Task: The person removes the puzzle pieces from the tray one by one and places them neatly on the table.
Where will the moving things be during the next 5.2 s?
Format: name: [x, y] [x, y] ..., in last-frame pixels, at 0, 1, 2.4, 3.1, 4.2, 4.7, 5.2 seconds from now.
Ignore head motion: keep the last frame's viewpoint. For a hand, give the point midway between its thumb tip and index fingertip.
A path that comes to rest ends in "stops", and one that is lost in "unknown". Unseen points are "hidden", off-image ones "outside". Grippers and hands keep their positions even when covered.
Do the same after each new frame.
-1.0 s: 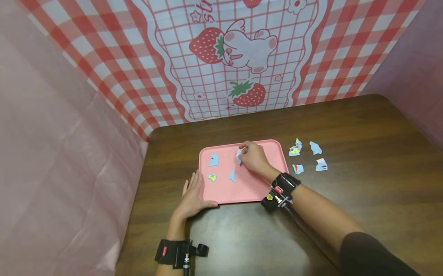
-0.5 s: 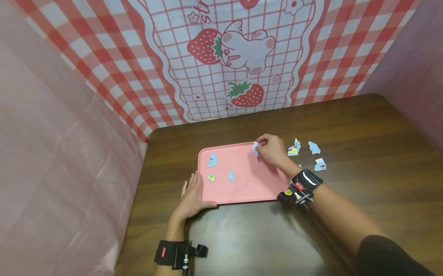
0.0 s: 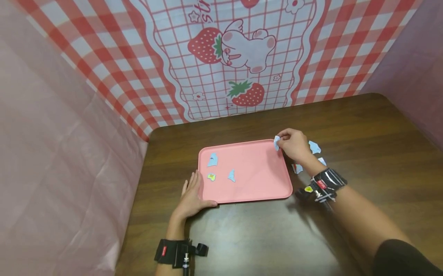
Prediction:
light blue and white puzzle piece: [277, 143] [321, 141] [324, 146] stops
right hand: [282, 140] [324, 137] [328, 142] [328, 142] [295, 140] [252, 162] [242, 170]

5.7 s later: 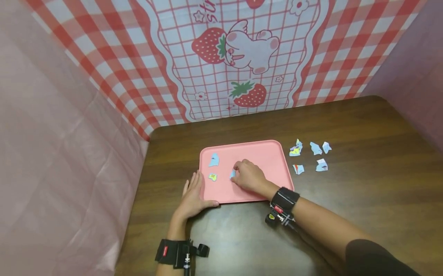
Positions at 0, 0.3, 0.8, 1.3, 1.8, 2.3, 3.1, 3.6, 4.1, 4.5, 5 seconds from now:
triangular light blue puzzle piece: [233, 176] [232, 175] [233, 172] [245, 169] [274, 158] [319, 155] [332, 159] stops
right hand: [237, 174] [236, 174] [237, 172] [251, 166] [280, 157] [323, 151] [337, 158] [336, 158] [336, 156] [328, 149] [285, 147]

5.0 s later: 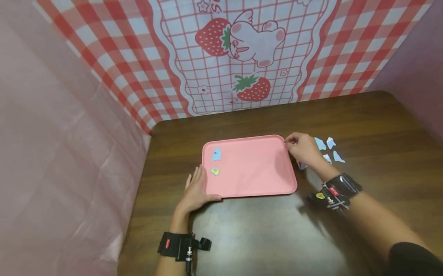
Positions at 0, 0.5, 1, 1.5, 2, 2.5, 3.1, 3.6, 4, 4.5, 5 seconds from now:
large blue puzzle piece with dark mark: [217, 154] [217, 154] [217, 154] [217, 154] [216, 154] [215, 153] [225, 153] [236, 150] [240, 149] [259, 147] [290, 141]
right hand: [289, 143] [254, 147] [237, 151] [225, 152] [221, 154] [223, 151] [232, 149] [242, 146] [246, 145] [264, 144] [294, 138]

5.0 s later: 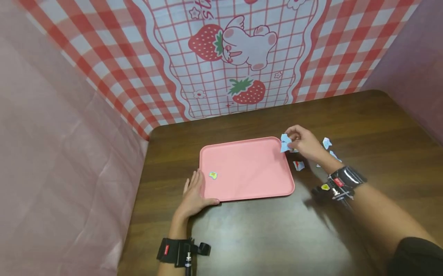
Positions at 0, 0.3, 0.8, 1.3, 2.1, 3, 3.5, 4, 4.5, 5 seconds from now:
large blue puzzle piece with dark mark: [285, 143] [303, 139] [333, 135] [341, 136] stops
small yellow and blue puzzle piece: [213, 176] [213, 176] [213, 176] [213, 176] [213, 176] [213, 176] [213, 176] [213, 176] [213, 174] [223, 169]
right hand: [290, 139] [307, 135] [336, 131] [347, 133] [345, 134] [254, 152] [226, 171] [218, 175] [218, 174] [228, 169]

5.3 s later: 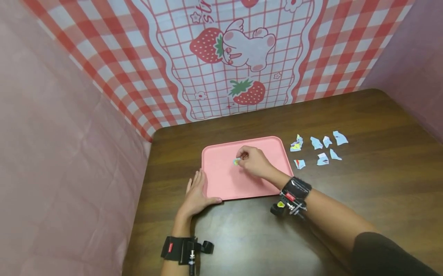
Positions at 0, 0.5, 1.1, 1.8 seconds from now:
small yellow and blue puzzle piece: [237, 161] [284, 147] [336, 146] [346, 152]
right hand: [242, 160] [287, 146] [339, 144] [350, 149]

